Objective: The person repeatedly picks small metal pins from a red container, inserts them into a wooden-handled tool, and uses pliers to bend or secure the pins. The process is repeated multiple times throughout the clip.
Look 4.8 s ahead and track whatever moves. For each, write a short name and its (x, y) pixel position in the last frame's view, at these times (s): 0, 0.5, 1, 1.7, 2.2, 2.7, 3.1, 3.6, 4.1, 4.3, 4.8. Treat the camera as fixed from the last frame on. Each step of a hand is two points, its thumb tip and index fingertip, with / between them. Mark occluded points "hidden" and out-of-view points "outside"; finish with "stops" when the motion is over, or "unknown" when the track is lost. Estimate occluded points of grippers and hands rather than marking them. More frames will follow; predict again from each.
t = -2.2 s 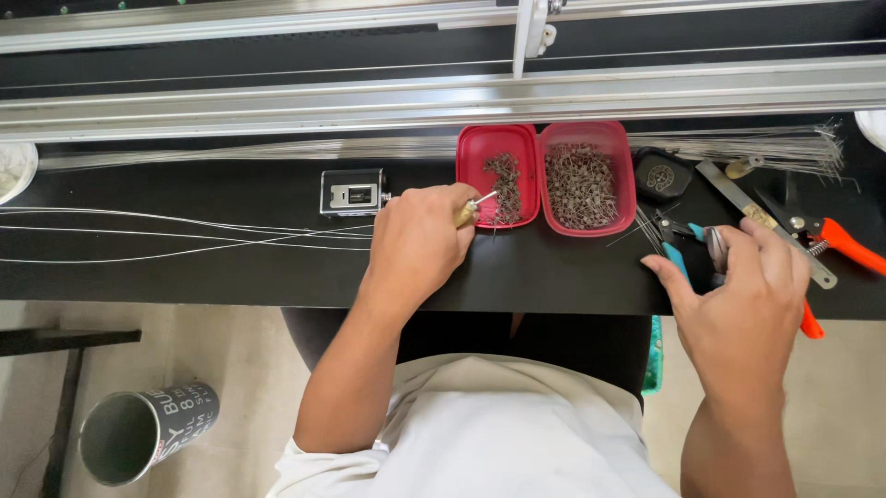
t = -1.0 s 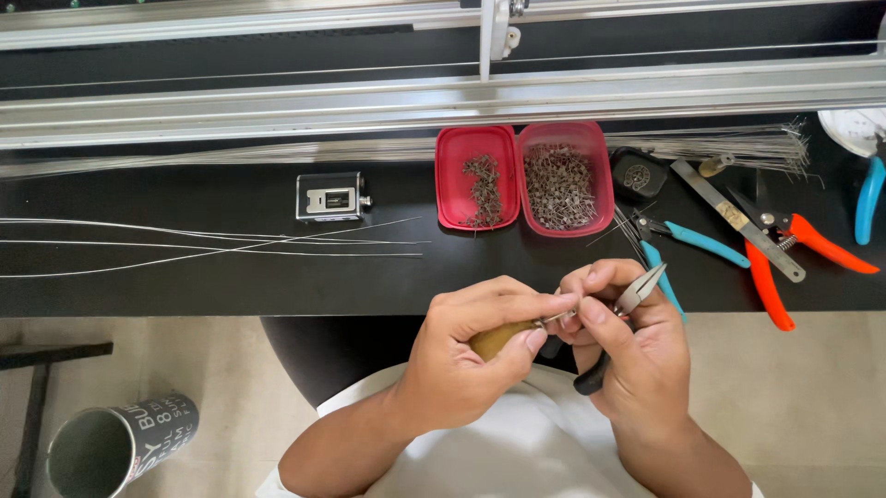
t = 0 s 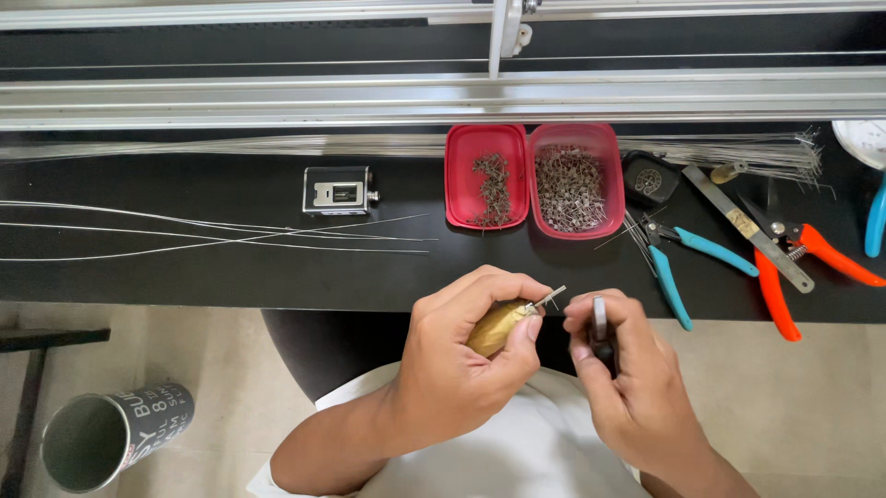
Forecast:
wooden-handled mandrel tool: (507, 321) (505, 325) (549, 300) (512, 321) (513, 325) (508, 318) (512, 332) (515, 355) (508, 323) (520, 351) (525, 383)
black-handled flat-nose pliers: (602, 336) (558, 310) (561, 321) (552, 317) (556, 322) (556, 314) (648, 344) (646, 373) (674, 342) (656, 357) (657, 381)
small coiled metal pin: (551, 302) (544, 302) (543, 303) (541, 304) (547, 313) (544, 306) (557, 334) (566, 360) (548, 326) (564, 358) (577, 386)
left hand: (532, 317)/(546, 299) (530, 319)/(542, 296) (531, 313)/(546, 295) (529, 315)/(542, 298) (536, 324)/(547, 306) (531, 319)/(542, 302) (541, 335)/(557, 333) (538, 368)/(563, 362) (533, 337)/(546, 335) (541, 367)/(561, 360) (547, 401)/(571, 388)
right hand: (581, 344)/(577, 312) (569, 329)/(556, 293) (572, 330)/(550, 330) (562, 329)/(545, 316) (566, 332)/(560, 360) (569, 324)/(553, 342) (595, 342)/(603, 328) (562, 384)/(593, 348) (610, 335)/(628, 315) (607, 356)/(610, 333) (607, 387)/(604, 375)

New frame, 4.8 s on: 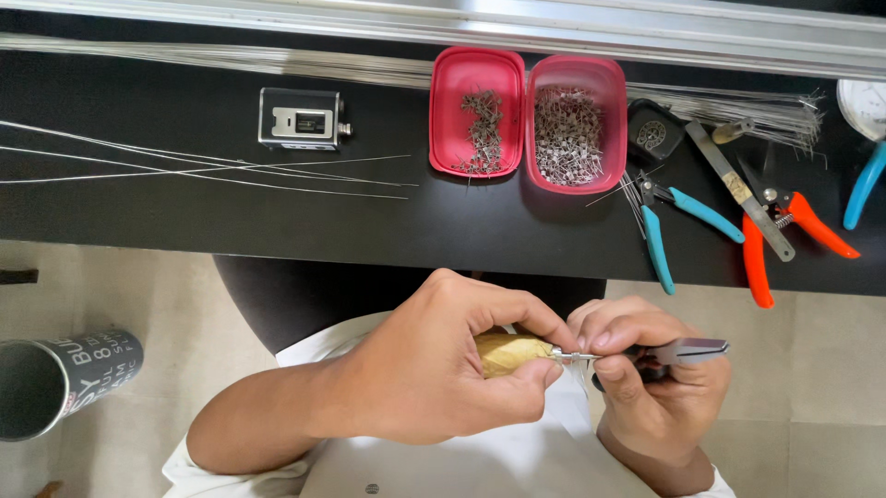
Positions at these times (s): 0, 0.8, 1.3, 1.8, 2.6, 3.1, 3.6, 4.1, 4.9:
black-handled flat-nose pliers: (663, 356) (661, 351) (659, 351) (656, 348) (657, 351) (654, 350) (639, 343) stops
right hand: (610, 360)/(604, 345) (610, 358)/(602, 346) (609, 358)/(601, 346) (607, 352)/(598, 344) (610, 356)/(602, 345) (606, 356)/(599, 345) (576, 349)/(589, 338) (584, 363)/(595, 343) (584, 357)/(594, 340)

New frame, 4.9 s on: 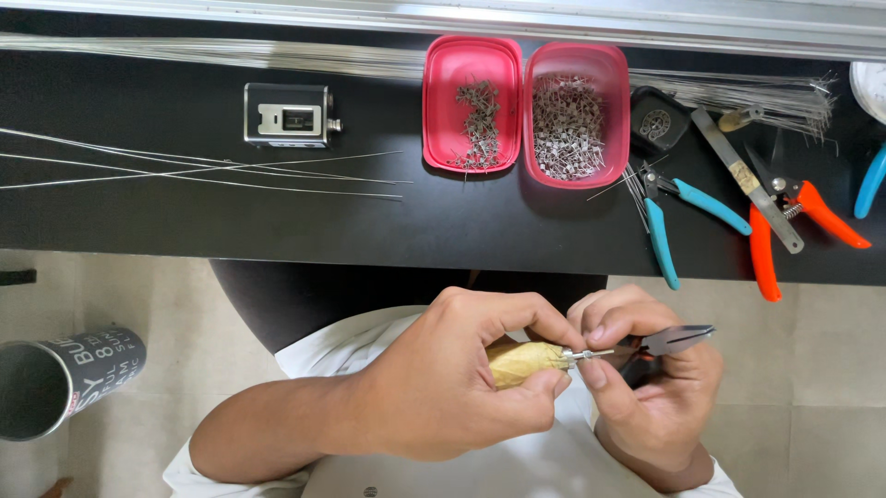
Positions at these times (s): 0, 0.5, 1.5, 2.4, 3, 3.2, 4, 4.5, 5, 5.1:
wooden-handled mandrel tool: (532, 361) (532, 360) (533, 373) (529, 375) (528, 375) (528, 374) (489, 145) (455, 119) (465, 114) (452, 114)
black-handled flat-nose pliers: (651, 347) (642, 341) (658, 361) (658, 364) (656, 362) (656, 362) (670, 327) (665, 315) stops
left hand: (550, 383)/(576, 359) (550, 380)/(577, 353) (557, 392)/(585, 381) (555, 391)/(579, 382) (557, 390)/(578, 382) (560, 392)/(578, 381) (500, 163)/(508, 93) (463, 125)/(451, 134) (472, 121)/(452, 136) (468, 114)/(454, 128)
right hand: (588, 361)/(598, 343) (586, 357)/(595, 338) (604, 380)/(606, 361) (613, 383)/(600, 363) (610, 378)/(599, 363) (610, 378)/(599, 363) (622, 316)/(626, 299) (618, 304)/(617, 292) stops

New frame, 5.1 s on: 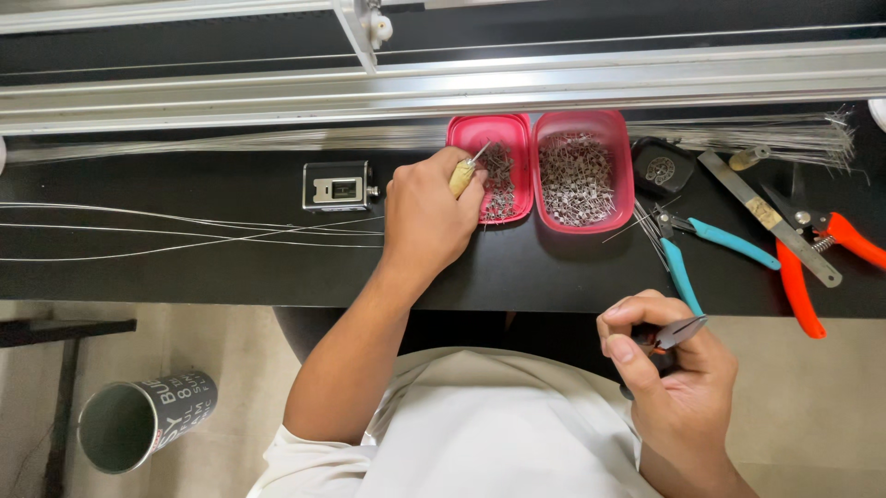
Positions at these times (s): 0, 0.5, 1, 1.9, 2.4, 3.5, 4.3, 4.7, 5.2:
wooden-handled mandrel tool: (464, 174) (453, 241) (500, 317) (499, 321) (495, 318) (503, 318) (521, 259) (484, 183) (479, 200)
black-handled flat-nose pliers: (659, 340) (620, 300) (644, 305) (595, 310) (547, 305) (551, 307) (591, 300) (589, 316) (607, 294)
small coiled metal pin: hidden (515, 226) (521, 254) (533, 306) (530, 299) (541, 300) (564, 248) hidden hidden
left hand: (477, 174)/(466, 185) (489, 221)/(498, 224) (542, 325)/(536, 267) (524, 317)/(538, 294) (515, 311)/(530, 291) (526, 315)/(535, 296) (537, 258)/(551, 232) (496, 191)/(493, 188) (509, 201)/(509, 206)
right hand: (615, 333)/(612, 321) (577, 287)/(569, 276) (595, 289)/(596, 282) (563, 351)/(569, 267) (561, 322)/(541, 298) (562, 322)/(549, 335) (582, 309)/(571, 315) (564, 320)/(568, 325) (569, 292)/(578, 305)

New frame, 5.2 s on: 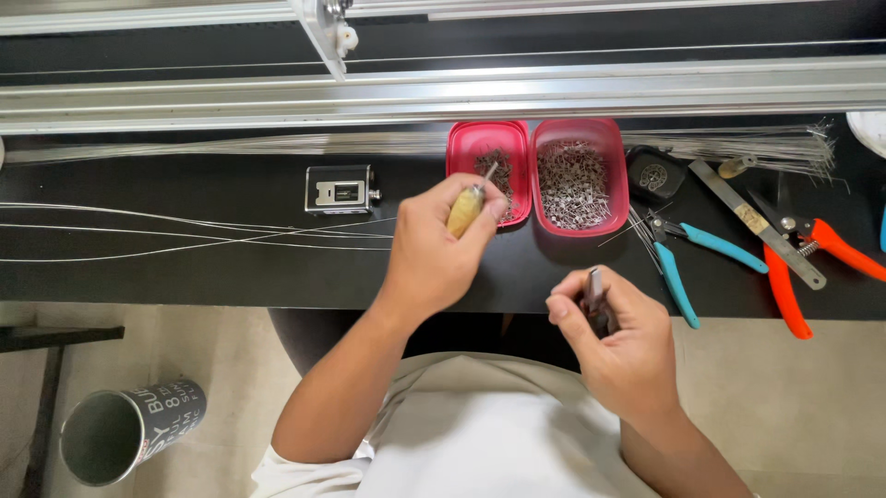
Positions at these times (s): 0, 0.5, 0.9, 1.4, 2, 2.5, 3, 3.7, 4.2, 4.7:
wooden-handled mandrel tool: (468, 208) (510, 312) (513, 320) (508, 326) (493, 322) (495, 322) (499, 326) (506, 210) (481, 192) (501, 292)
black-handled flat-nose pliers: (597, 302) (627, 302) (609, 298) (563, 316) (555, 314) (544, 315) (548, 321) (592, 323) (593, 325) (623, 285)
small coiled metal pin: hidden (584, 287) (569, 299) (546, 298) (524, 299) (531, 305) (534, 309) hidden hidden hidden
left hand: (498, 208)/(498, 213) (553, 310)/(562, 275) (542, 318)/(562, 299) (516, 312)/(528, 295) (507, 315)/(516, 296) (517, 319)/(532, 306) (522, 323)/(531, 304) (518, 214)/(534, 174) (478, 204)/(473, 199) (531, 281)/(537, 281)
right hand: (558, 300)/(567, 313) (590, 289)/(582, 286) (575, 302)/(572, 288) (570, 332)/(552, 303) (564, 330)/(540, 313) (551, 328)/(539, 328) (559, 328)/(543, 334) (575, 326)/(571, 326) (571, 331)/(565, 332) (582, 289)/(571, 271)

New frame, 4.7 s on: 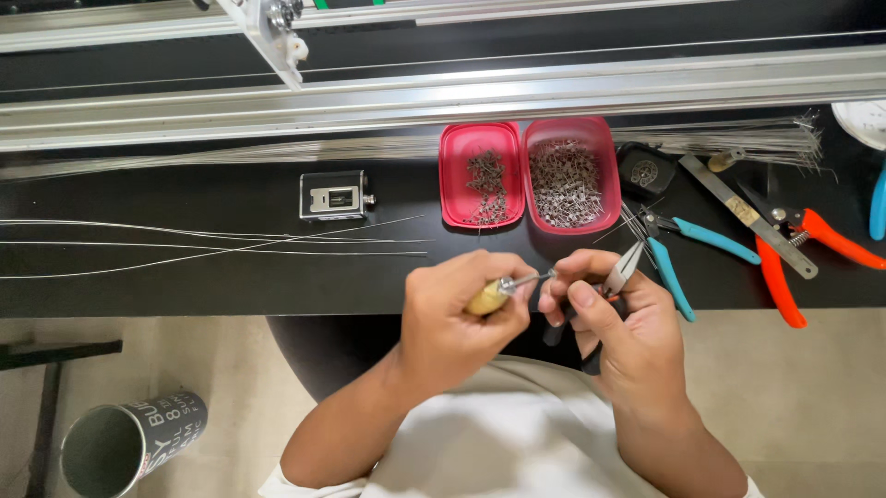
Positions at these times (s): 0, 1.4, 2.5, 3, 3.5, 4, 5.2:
wooden-handled mandrel tool: (491, 295) (487, 320) (485, 323) (495, 325) (494, 307) (460, 199) (472, 202)
black-handled flat-nose pliers: (613, 284) (549, 305) (529, 317) (537, 314) (558, 308) (600, 310) (604, 285)
small coiled metal pin: (552, 274) (521, 298) (520, 303) (530, 306) (532, 287) hidden hidden
left hand: (521, 283)/(527, 283) (508, 313)/(520, 293) (504, 317)/(518, 303) (515, 323)/(523, 302) (515, 302)/(526, 282) (471, 212)/(471, 194) (455, 199)/(471, 189)
right hand: (573, 290)/(562, 272) (558, 322)/(539, 303) (541, 327)/(527, 324) (546, 324)/(538, 345) (566, 308)/(544, 322) (584, 330)/(567, 301) (569, 290)/(563, 280)

